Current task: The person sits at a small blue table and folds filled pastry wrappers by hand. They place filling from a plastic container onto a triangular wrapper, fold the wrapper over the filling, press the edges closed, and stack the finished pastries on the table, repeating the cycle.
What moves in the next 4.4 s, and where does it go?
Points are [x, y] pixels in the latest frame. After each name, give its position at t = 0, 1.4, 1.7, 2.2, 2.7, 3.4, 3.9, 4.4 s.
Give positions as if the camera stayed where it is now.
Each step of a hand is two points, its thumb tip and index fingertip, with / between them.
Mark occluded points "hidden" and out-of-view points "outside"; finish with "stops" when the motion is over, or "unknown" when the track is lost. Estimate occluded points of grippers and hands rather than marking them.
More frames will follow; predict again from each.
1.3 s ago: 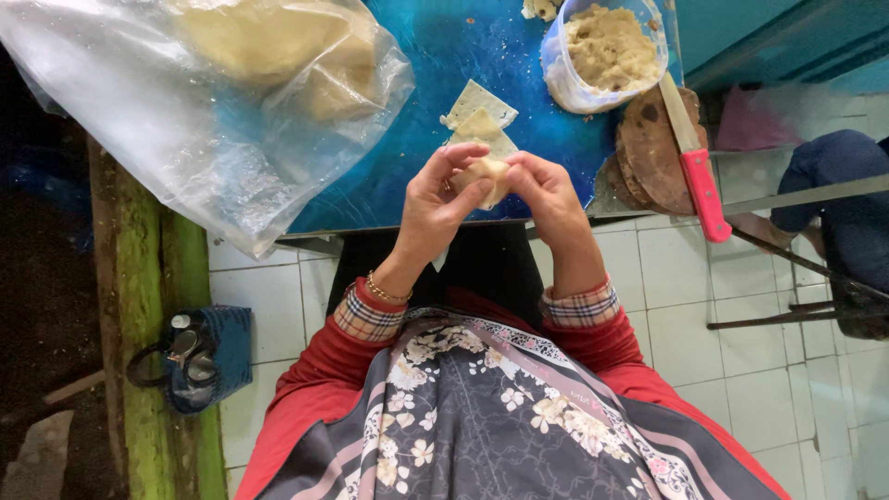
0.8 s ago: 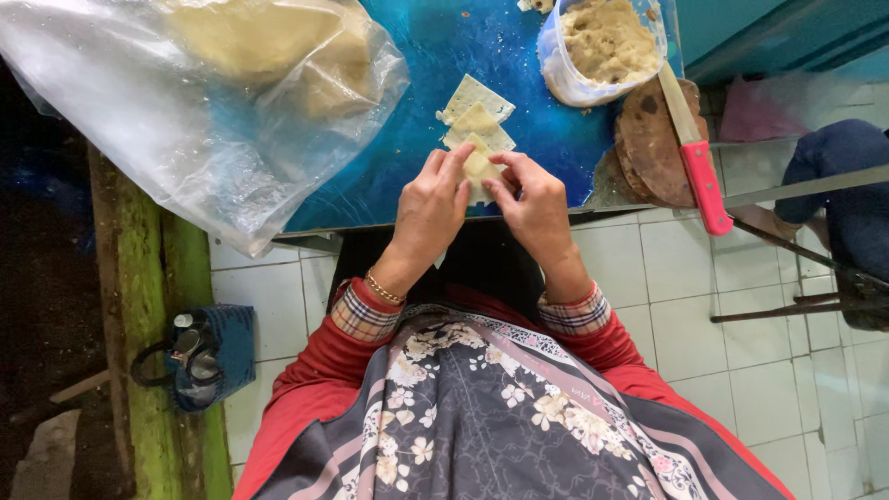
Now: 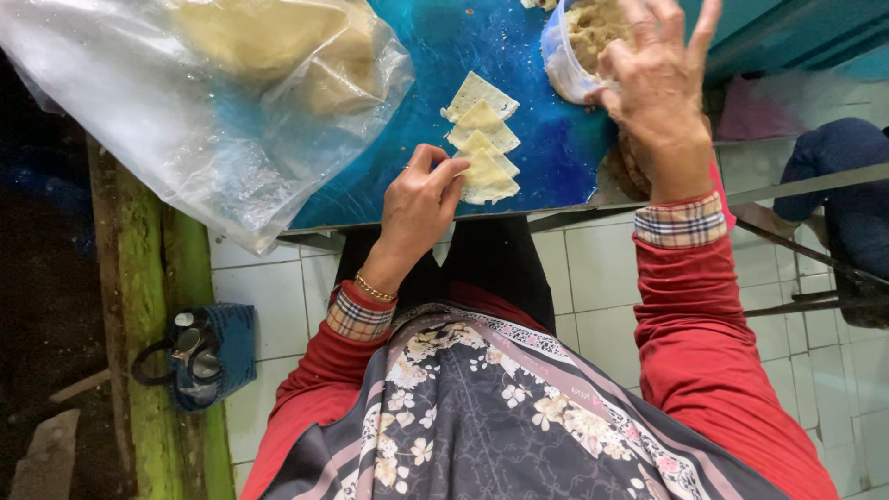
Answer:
right hand: [604, 94]/[612, 82] [526, 133]/[478, 120] [522, 156]/[474, 148] [516, 104]/[483, 85] [596, 93]/[608, 86] [512, 100]/[477, 75] [521, 110]/[497, 84] [522, 147]/[479, 126]

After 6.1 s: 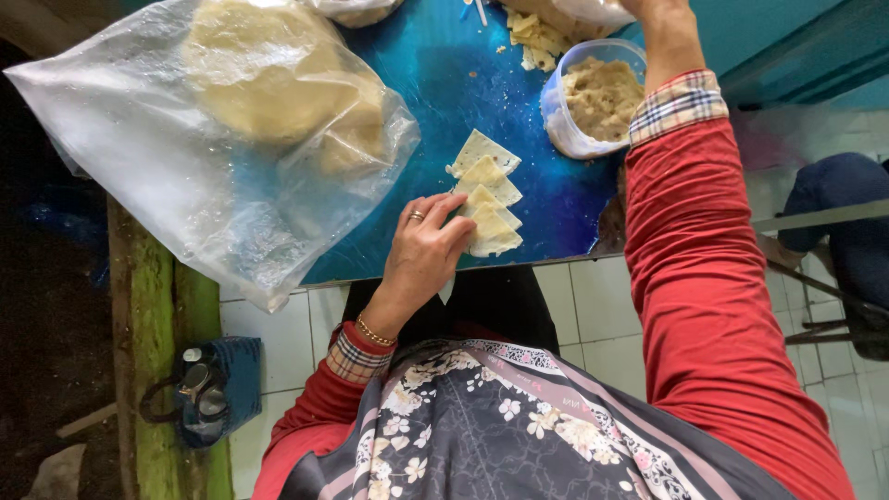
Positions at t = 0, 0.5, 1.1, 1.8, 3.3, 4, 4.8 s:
small spoon: hidden hidden [593, 110] [518, 209] hidden hidden hidden
left hand: [469, 236]/[468, 225] [472, 235]/[468, 223] [463, 226]/[463, 220] [478, 241]/[489, 227] [455, 241]/[449, 229] [464, 240]/[457, 237] [458, 237]/[452, 236]

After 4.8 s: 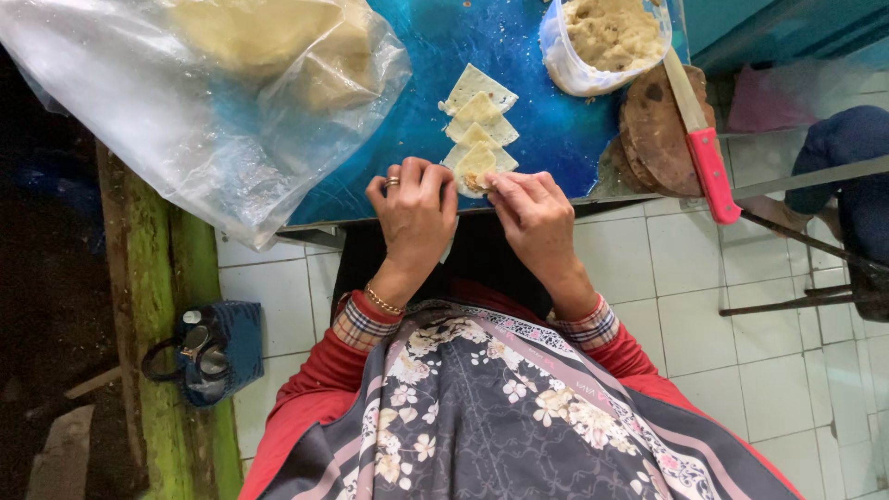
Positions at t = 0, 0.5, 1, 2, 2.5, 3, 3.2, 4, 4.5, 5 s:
triangular pastry wrapper: [474, 178] [479, 182] [479, 174] [478, 165] [477, 160] [477, 157] [478, 155] stops
left hand: [452, 182]/[446, 180] [474, 189]/[475, 170] [473, 179]/[473, 179] [469, 164]/[466, 166] [472, 163]/[468, 163] [470, 151]/[464, 148] [472, 158]/[468, 157] [464, 149]/[462, 149] [464, 148]/[459, 149] [469, 166]/[455, 134]
right hand: [491, 195]/[491, 174] [482, 199]/[487, 176] [484, 176]/[488, 170] [485, 163]/[489, 156] [483, 159]/[487, 154] [483, 160]/[489, 156] [482, 154]/[487, 150] [486, 149]/[491, 148] [486, 159]/[490, 152] [487, 149]/[489, 145]

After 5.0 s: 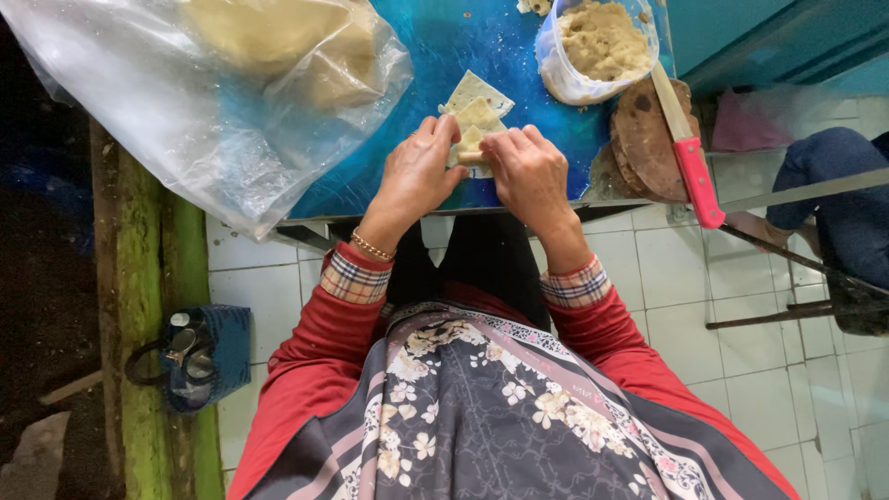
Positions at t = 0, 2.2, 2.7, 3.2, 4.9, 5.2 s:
small spoon: hidden hidden [587, 2] [500, 150] hidden hidden
left hand: [466, 170]/[453, 138] [460, 173]/[452, 173] [452, 159]/[454, 150] [468, 176]/[481, 153] [450, 173]/[439, 157] [451, 170]/[440, 164]

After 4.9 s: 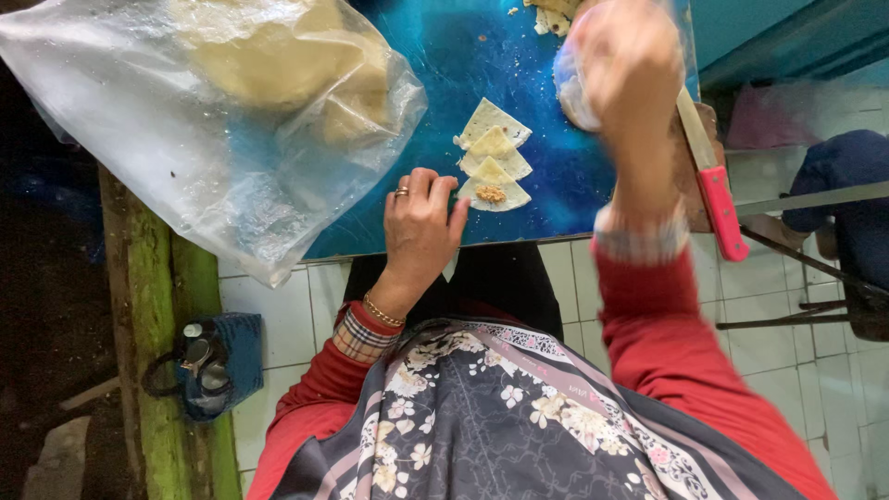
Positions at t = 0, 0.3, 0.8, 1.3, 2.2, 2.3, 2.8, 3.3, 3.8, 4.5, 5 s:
triangular pastry wrapper: [493, 189] [489, 186] [487, 184] [490, 184] [490, 176] [490, 174] [493, 173] [489, 166] stops
left hand: [465, 201]/[454, 186] [466, 197]/[454, 193] [478, 190]/[471, 178] [481, 200]/[482, 183] [483, 176]/[479, 176] [482, 172]/[476, 161] [487, 177]/[482, 178] [485, 173]/[481, 170] [481, 160]/[475, 162] [486, 167]/[479, 148] [484, 173]/[479, 173]
right hand: [583, 43]/[575, 46] [519, 201]/[531, 197] [505, 195]/[514, 185] [497, 204]/[503, 176] [497, 179]/[502, 175] [498, 186]/[499, 181] [497, 174]/[504, 165] [493, 168]/[499, 163] [497, 165]/[502, 161] stops

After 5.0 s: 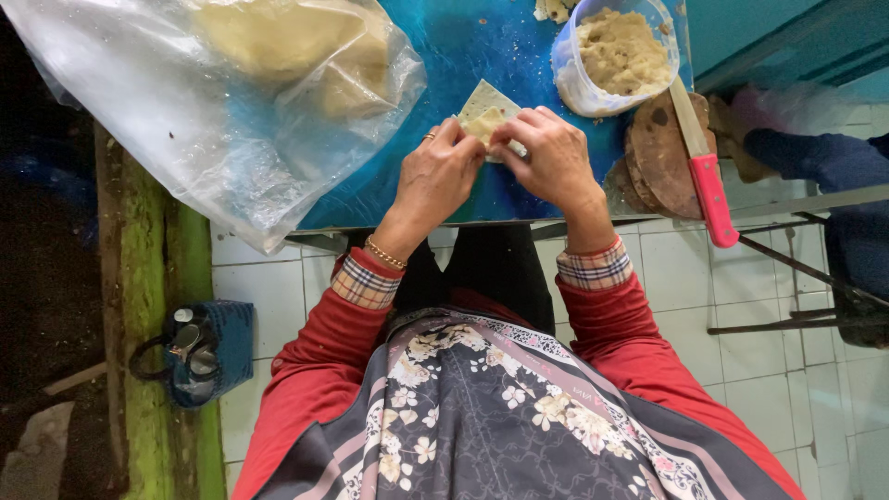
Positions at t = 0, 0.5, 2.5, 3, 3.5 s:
left hand: [480, 156]/[475, 156] [479, 173]/[475, 168] [479, 185]/[472, 180] [480, 183]/[474, 177] [476, 171]/[474, 166]

